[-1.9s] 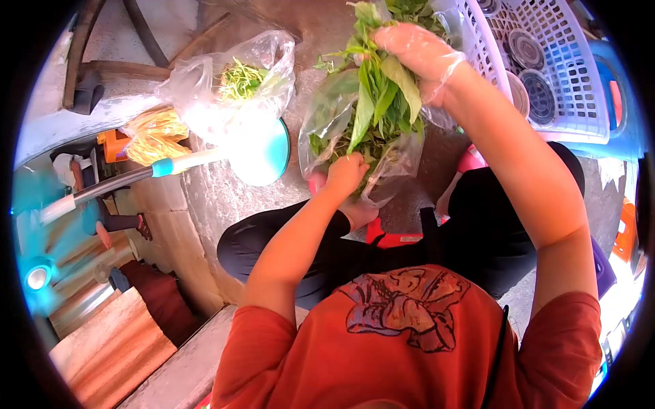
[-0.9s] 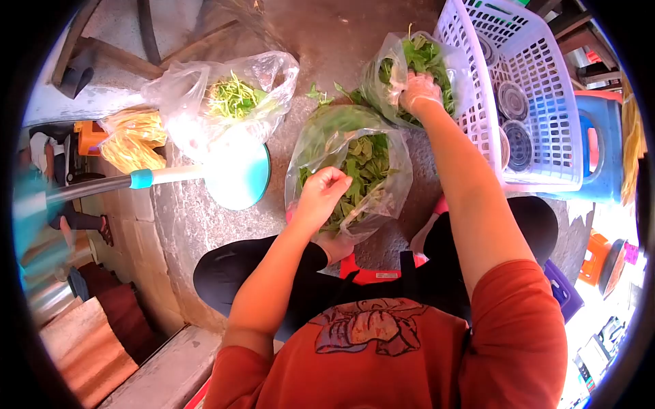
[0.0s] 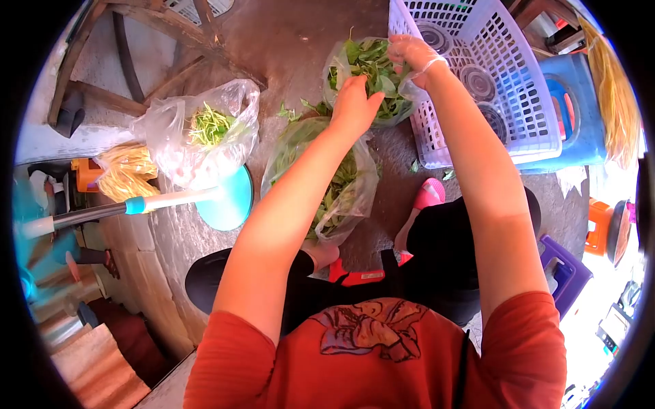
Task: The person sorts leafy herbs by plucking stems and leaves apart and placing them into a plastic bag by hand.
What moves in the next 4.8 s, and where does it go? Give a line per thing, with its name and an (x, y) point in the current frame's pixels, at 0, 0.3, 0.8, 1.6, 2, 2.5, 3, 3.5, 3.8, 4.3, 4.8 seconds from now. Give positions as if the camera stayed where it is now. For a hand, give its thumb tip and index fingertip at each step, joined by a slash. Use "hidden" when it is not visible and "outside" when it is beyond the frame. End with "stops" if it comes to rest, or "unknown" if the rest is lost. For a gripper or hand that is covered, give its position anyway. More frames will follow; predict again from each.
small clear plastic bag of herb leaves: (370, 80) (364, 79) (358, 78) (355, 88) stops
bunch of green herb leaves: (377, 74) (359, 75) (360, 79) hidden hidden hidden hidden hidden hidden hidden hidden
herb sprig with curved stem: hidden hidden hidden hidden (297, 187) (307, 195) (308, 169) (307, 167) (295, 168) (295, 162) (295, 160)
left hand: (378, 93)/(369, 79) (349, 100)/(337, 84) (323, 92)/(314, 77) (333, 212)/(328, 209) (283, 190)/(284, 186) (274, 184)/(271, 180) (321, 188)/(323, 184) (300, 186)/(307, 182) (284, 181)/(295, 179) (287, 178)/(299, 177) (291, 179)/(301, 178)
right hand: (387, 49)/(385, 41) (359, 61)/(356, 48) (356, 76)/(358, 69) (334, 100)/(328, 93) (344, 169)/(337, 155) (336, 183)/(338, 176) (322, 181)/(326, 183) (321, 161)/(320, 155) (312, 163)/(313, 158) (308, 148)/(308, 149) (312, 162)/(314, 158)

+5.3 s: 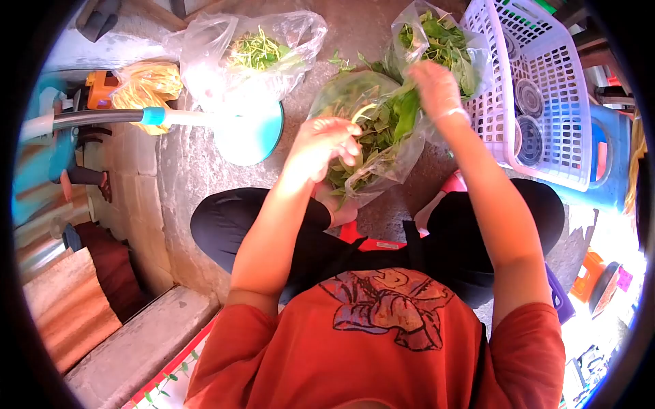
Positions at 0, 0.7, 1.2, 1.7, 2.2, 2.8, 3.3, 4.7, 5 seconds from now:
bunch of green herb leaves: (405, 107) (414, 94) (415, 126) (412, 161) (419, 166) (402, 140) (387, 176) (377, 150) (370, 146)
herb sprig with long pale leaves: hidden hidden (350, 131) (340, 129) (369, 135) (344, 131) (349, 123) (344, 108) (322, 103)
left hand: (346, 121)/(351, 126) (362, 158)/(350, 158) (319, 113)/(325, 114) (294, 108)/(310, 108) (364, 144)/(373, 125) (335, 110)/(348, 110) (337, 110)/(352, 106) (335, 104)/(344, 97) (311, 98)/(318, 92)
right hand: (410, 77)/(408, 75) (424, 60)/(412, 63) (397, 89)/(395, 88) (389, 141)/(375, 132) (389, 138)/(385, 130) (399, 90)/(399, 99) (361, 136)/(353, 136) (369, 117)/(365, 117) (378, 110)/(378, 110)

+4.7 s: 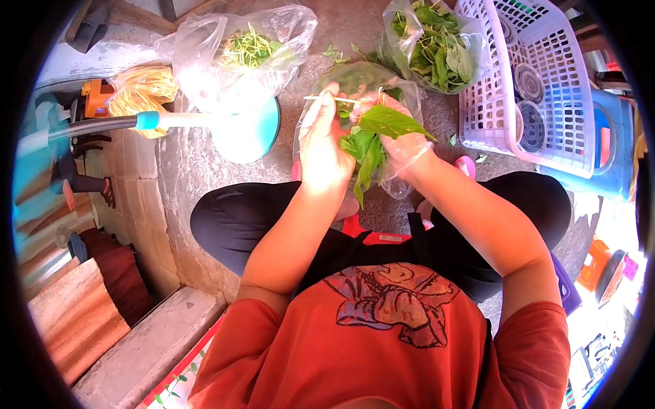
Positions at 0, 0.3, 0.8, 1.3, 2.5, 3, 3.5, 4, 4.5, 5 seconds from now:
bunch of green herb leaves: (372, 141) (366, 138) (394, 85) (395, 104) (439, 76) (439, 78) (450, 144) (391, 191) (357, 152) (404, 136)
herb sprig with long pale leaves: (336, 100) (313, 97) (235, 44) hidden hidden hidden hidden hidden hidden hidden
thin leafy herb sprig: hidden hidden hidden hidden hidden (356, 107) (383, 110) (364, 133) (357, 88) (258, 52)
left hand: (326, 96)/(335, 88) (301, 92)/(308, 85) (241, 43)/(231, 47) (425, 223)/(426, 209) (342, 128)/(340, 119) (354, 121)/(355, 119) (367, 96)/(367, 94) (356, 139)/(358, 133) (356, 77)/(359, 74) (255, 31)/(250, 28)
right hand: (363, 108)/(359, 109) (372, 100)/(372, 100) (407, 48)/(399, 53) (392, 77)/(384, 78) (439, 44)/(431, 43) (433, 46)/(427, 47) (472, 98)/(458, 94) (385, 137)/(385, 124) (362, 94)/(359, 91) (426, 99)/(417, 98)

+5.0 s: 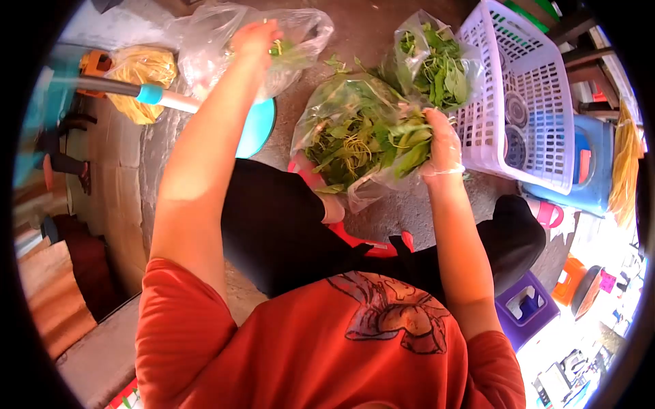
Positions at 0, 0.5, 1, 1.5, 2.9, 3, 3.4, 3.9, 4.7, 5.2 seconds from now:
small clear plastic bag of herb leaves: (436, 63) (436, 63) (436, 63) (436, 63) (436, 63) (436, 63) (436, 63) (429, 49) (424, 56) (432, 62)
bunch of green herb leaves: (408, 141) (442, 140) (435, 147) (418, 158) (395, 178) (392, 175) (455, 106) (435, 65) (429, 61) hidden
thin leafy herb sprig: hidden hidden hidden (366, 120) (394, 126) (395, 127) (315, 8) hidden hidden hidden
left hand: (279, 24)/(274, 21) (362, 147)/(367, 148) (356, 147)/(357, 148) (357, 123)/(353, 120) (399, 125)/(397, 131) (397, 122)/(396, 128) (323, 14)/(318, 20) (408, 59)/(393, 27) (388, 57)/(372, 38) (351, 130)/(358, 123)
right hand: (433, 110)/(424, 108) (473, 116)/(462, 112) (463, 122)/(453, 117) (437, 132)/(436, 127) (404, 140)/(403, 139) (411, 136)/(407, 136) (479, 88)/(472, 84) (448, 48)/(446, 49) (424, 31)/(425, 28) (407, 63)/(404, 58)

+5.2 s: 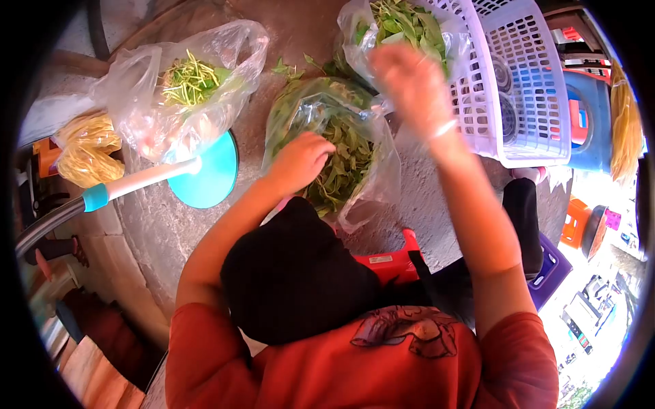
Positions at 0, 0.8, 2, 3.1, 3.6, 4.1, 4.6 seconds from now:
herb sprig with yellowish stem: hidden (314, 155) (314, 175) (315, 173) (300, 163) (301, 158) (329, 172)
left hand: (323, 158)/(329, 147) (304, 167)/(309, 153) (312, 172)/(317, 174) (315, 174)/(318, 180) (282, 163)/(283, 158) (291, 158)/(296, 151) (319, 160)/(324, 157)
right hand: (376, 72)/(370, 63) (331, 152)/(330, 151) (331, 176)/(318, 166) (326, 169)/(324, 166) (319, 184)/(325, 180) (312, 180)/(320, 167) (340, 187)/(337, 183)

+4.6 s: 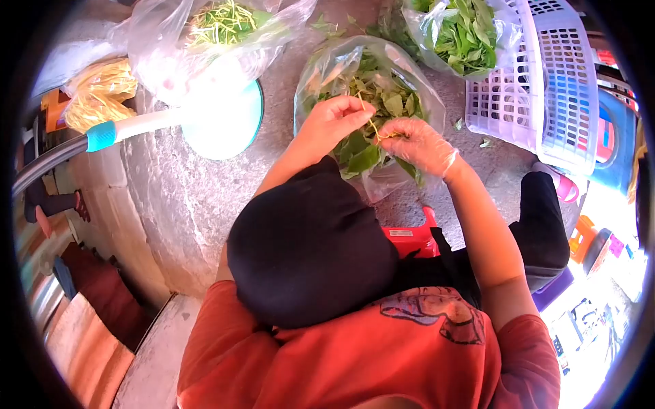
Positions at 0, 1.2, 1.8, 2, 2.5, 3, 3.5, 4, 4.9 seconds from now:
small bunch of herb leaves: (401, 161) (348, 143) (405, 138) (396, 125) (378, 132) (390, 152) (377, 157) (381, 150) (384, 135)
herb sprig with yellowish stem: (372, 129) (341, 96) (201, 22) hidden hidden hidden hidden hidden hidden
branching herb sprig: hidden hidden hidden hidden hidden (365, 128) (364, 124) (355, 119) (358, 115)
left hand: (365, 114)/(369, 112) (340, 95)/(342, 95) (212, 20)/(199, 18) (340, 95)/(345, 91) (299, 117)/(301, 103) (360, 132)/(364, 133) (354, 123)/(358, 125) (354, 130)/(354, 126) (362, 144)/(363, 144)
right hand: (383, 147)/(379, 143) (347, 108)/(342, 106) (411, 114)/(406, 116) (388, 121)/(387, 113) (381, 120)/(376, 111) (381, 132)/(373, 131) (370, 130)/(369, 130) (383, 134)/(379, 113) (386, 126)/(379, 112)

